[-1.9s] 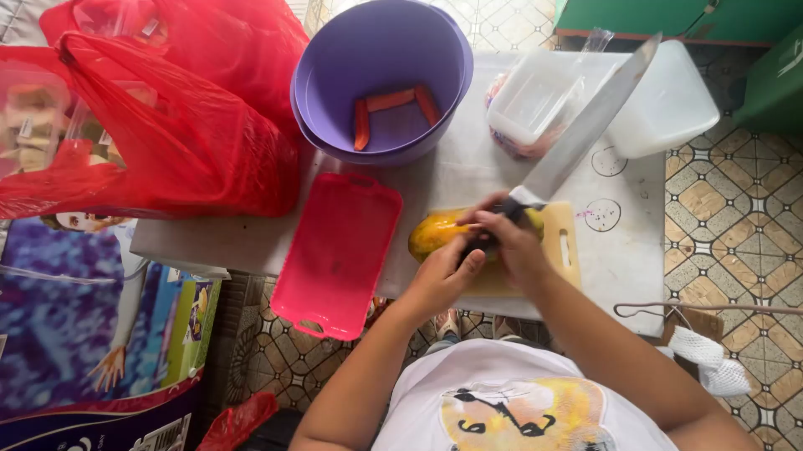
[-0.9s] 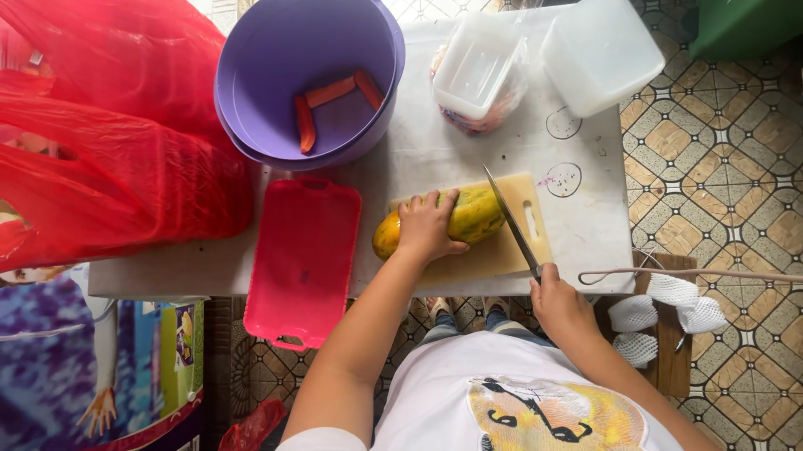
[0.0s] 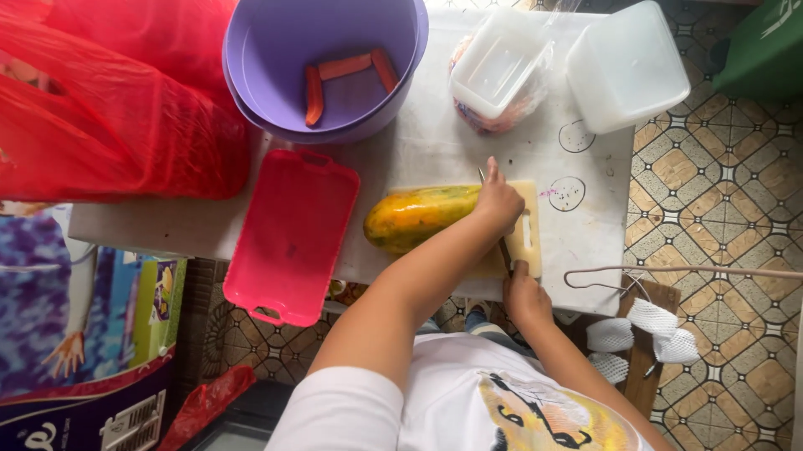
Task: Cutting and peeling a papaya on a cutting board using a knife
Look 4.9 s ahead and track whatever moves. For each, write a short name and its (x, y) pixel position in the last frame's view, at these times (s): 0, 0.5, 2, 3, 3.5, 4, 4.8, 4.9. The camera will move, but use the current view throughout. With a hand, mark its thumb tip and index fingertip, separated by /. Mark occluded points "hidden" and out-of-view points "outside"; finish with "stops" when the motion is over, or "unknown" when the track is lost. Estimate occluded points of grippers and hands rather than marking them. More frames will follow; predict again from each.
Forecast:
large kitchen knife with black handle: (502, 243) (522, 261) (496, 221) (466, 246) (456, 236) (480, 278) (506, 247) (522, 244)
papaya (tapered stem half): (442, 213) (442, 213) (446, 214) (462, 213) stops
rounded papaya half: hidden hidden hidden hidden (426, 228) (411, 227) (387, 250) (396, 242)
left hand: (508, 225)/(508, 209) (539, 213)/(529, 205) (417, 256)/(394, 189) (438, 261)/(414, 202) (434, 265)/(410, 203) (420, 244)/(407, 194) (401, 255)/(381, 236) (419, 254)/(397, 234)
right hand: (511, 270)/(520, 269) (547, 319)/(556, 308) (498, 273)/(503, 278) (487, 297)/(503, 300) (472, 282)/(486, 263) (514, 333)/(524, 329) (498, 301)/(493, 290) (506, 298)/(501, 286)

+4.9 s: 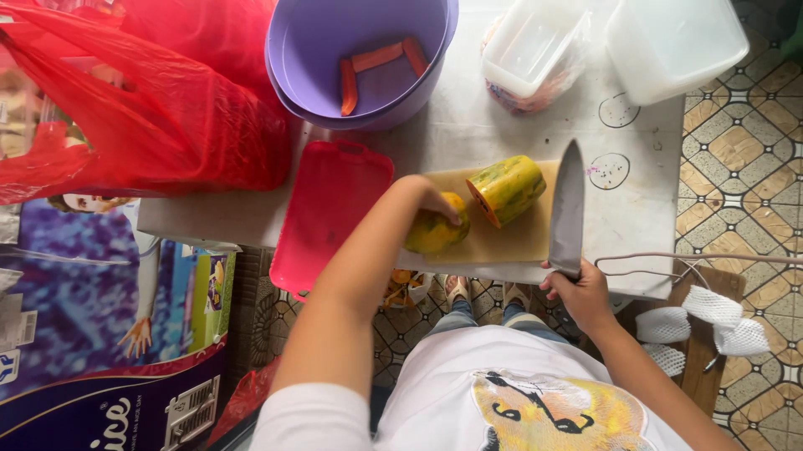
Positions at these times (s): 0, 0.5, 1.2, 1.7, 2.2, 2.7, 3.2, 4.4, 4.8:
large kitchen knife with black handle: (567, 223) (550, 203) (625, 141) (563, 205) (555, 217) (558, 243) (635, 294) (553, 218) (554, 222)
papaya (tapered stem half): (507, 189) (510, 189) (544, 175) (534, 205) (535, 206) (535, 215) (536, 199) stops
rounded papaya half: (435, 225) (446, 213) stops
left hand: (459, 234)/(436, 218) (516, 170)/(482, 147) (554, 214)/(517, 158) (545, 236)/(519, 180) (543, 237)/(509, 188) (505, 235)/(584, 194) (547, 233)/(549, 174) (551, 231)/(512, 184) (551, 234)/(511, 185)
right hand: (551, 279)/(546, 267) (534, 247)/(530, 235) (569, 212)/(569, 176) (580, 257)/(586, 258) (585, 261)/(607, 272) (568, 264)/(583, 265) (655, 341)/(670, 347) (574, 270)/(591, 275) (577, 269)/(596, 279)

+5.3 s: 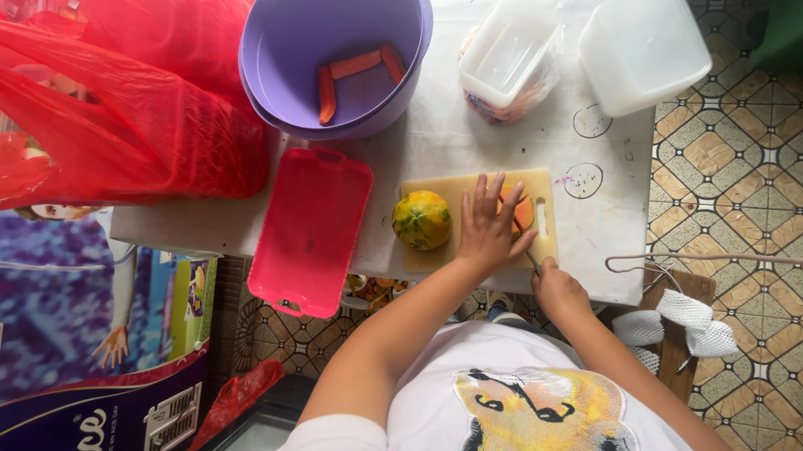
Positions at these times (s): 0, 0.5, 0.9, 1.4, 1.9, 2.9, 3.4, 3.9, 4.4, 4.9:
large kitchen knife with black handle: (524, 244) (571, 320) (566, 253) (534, 222) (529, 224) (527, 242) (537, 253) (587, 270) (563, 227) (538, 187)
left hand: (533, 233)/(521, 186) (525, 237)/(532, 197) (526, 248)/(483, 194) (522, 249)/(481, 196) (519, 247)/(483, 195) (519, 252)/(475, 196) (526, 230)/(536, 211) (520, 183)/(508, 184) (521, 185)/(517, 183) (500, 188)/(498, 190)
right hand: (533, 274)/(548, 275) (594, 359)/(603, 367) (583, 307)/(598, 315) (540, 269)/(550, 273) (562, 270)/(580, 274) (546, 265)/(558, 267) (559, 284)/(572, 285) (563, 316)/(565, 314) (521, 248)/(540, 236) (534, 236)/(525, 202)

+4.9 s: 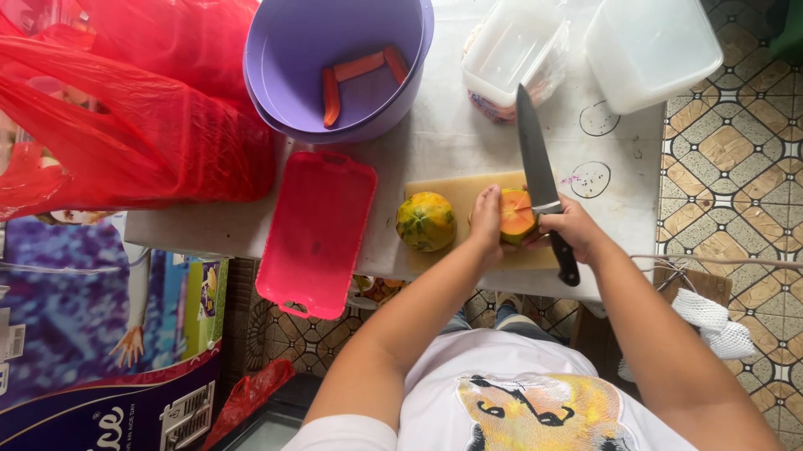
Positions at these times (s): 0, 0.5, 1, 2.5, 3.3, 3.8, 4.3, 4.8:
large kitchen knife with black handle: (542, 182) (544, 213) (528, 219) (529, 273) (572, 231) (568, 195) (602, 170) (486, 217)
papaya (tapered stem half): (516, 217) (512, 215) (517, 212) (522, 218) (515, 218) (523, 207) (522, 199) (522, 199)
left hand: (501, 184)/(501, 186) (519, 252)/(494, 182) (520, 245)/(503, 187) (532, 234)/(539, 192) (505, 182)/(505, 178) (505, 176)/(515, 175) (492, 213)/(457, 169) (453, 252)/(418, 201)
right hand: (538, 232)/(529, 197) (550, 261)/(553, 256) (544, 271)/(551, 267) (538, 313)/(547, 303) (533, 266)/(552, 239) (539, 241)/(547, 203) (571, 223)/(576, 184) (502, 259)/(491, 233)

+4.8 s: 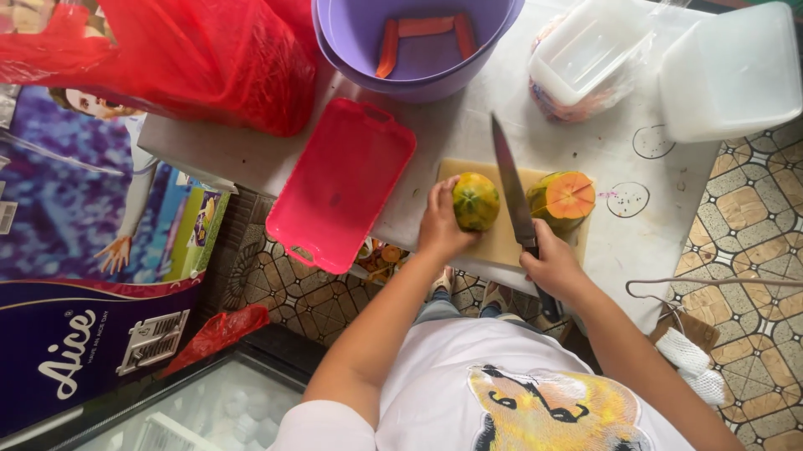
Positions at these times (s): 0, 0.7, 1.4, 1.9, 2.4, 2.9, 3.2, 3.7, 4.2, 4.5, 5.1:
large kitchen knife with black handle: (519, 210) (497, 210) (490, 204) (489, 223) (548, 287) (532, 219) (524, 214) (505, 215) (498, 217) (497, 214) (490, 221)
rounded papaya half: (473, 202) (480, 196) (473, 199) (473, 199) (483, 202) (483, 207) (487, 207) stops
left hand: (477, 237)/(456, 177) (494, 224)/(468, 173) (475, 234)/(449, 177) (457, 239)/(478, 166) (475, 239)/(506, 192) (485, 247)/(465, 173) (490, 240)/(473, 179) (506, 243)/(468, 191) (507, 244)/(470, 182) (506, 248)/(475, 190) (500, 262)/(471, 189)
right hand: (525, 256)/(520, 228) (525, 259)/(532, 251) (519, 249)/(528, 249) (509, 259)/(511, 248) (577, 331)/(578, 327) (544, 277)/(547, 263) (543, 269)/(545, 252) (529, 266)/(531, 258) (523, 274)/(530, 268) (519, 266)/(527, 261) (506, 264)/(510, 256)

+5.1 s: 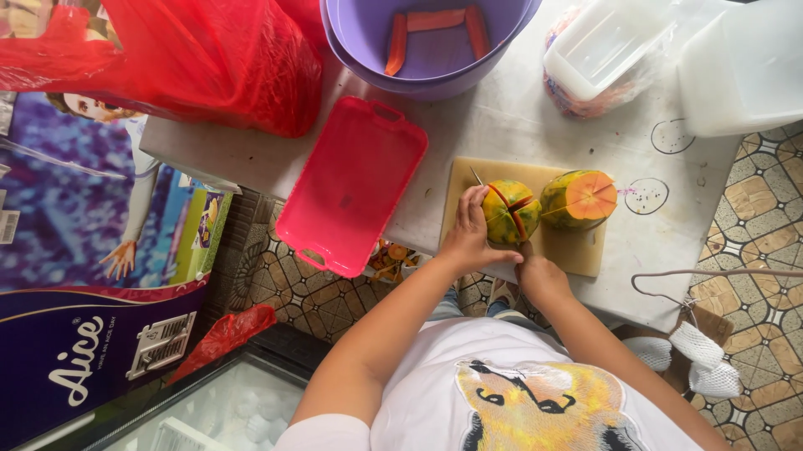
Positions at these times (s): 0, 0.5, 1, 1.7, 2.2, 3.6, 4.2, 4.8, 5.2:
large kitchen knife with black handle: (504, 219) (535, 269) (571, 293) (542, 212) (539, 204) (510, 208) (522, 226) (523, 244) (590, 299)
left hand: (519, 264)/(487, 190) (533, 224)/(514, 181) (510, 236)/(520, 197) (503, 257)/(475, 190) (503, 245)/(479, 183) (517, 237)/(479, 188) (531, 220)/(521, 169) (529, 212)/(527, 187) (533, 192)/(534, 177)
right hand: (521, 264)/(525, 255) (555, 311)/(559, 307) (593, 345)/(595, 336) (536, 249)/(534, 231) (531, 244)/(529, 225) (546, 258)/(550, 257) (527, 250)/(533, 243) (535, 271)/(538, 268) (586, 346)/(584, 337)

